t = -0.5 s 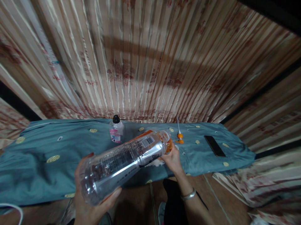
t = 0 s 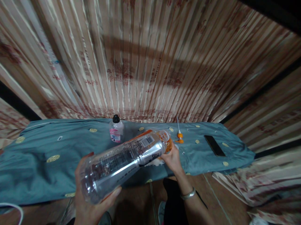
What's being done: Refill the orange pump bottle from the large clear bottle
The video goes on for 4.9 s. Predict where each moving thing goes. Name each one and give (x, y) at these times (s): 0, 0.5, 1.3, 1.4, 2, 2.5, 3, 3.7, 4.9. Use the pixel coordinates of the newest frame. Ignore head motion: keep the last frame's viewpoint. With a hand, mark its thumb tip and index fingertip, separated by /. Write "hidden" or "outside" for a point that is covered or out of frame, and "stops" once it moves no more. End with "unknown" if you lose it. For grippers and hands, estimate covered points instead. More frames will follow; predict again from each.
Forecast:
left hand: (114, 176)/(90, 154) (116, 180)/(92, 156) (117, 182)/(85, 153) (119, 184)/(87, 153) (117, 184)/(85, 155) (116, 179)/(84, 154) (116, 177)/(86, 154) stops

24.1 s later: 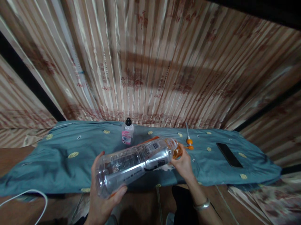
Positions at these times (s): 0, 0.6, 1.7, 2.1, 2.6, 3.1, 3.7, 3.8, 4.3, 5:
left hand: (124, 177)/(103, 154) (124, 176)/(109, 158) (122, 178)/(109, 158) (123, 178)/(110, 158) (124, 178)/(110, 157) (124, 178)/(110, 158) (123, 180)/(108, 157) (125, 180)/(109, 158) stops

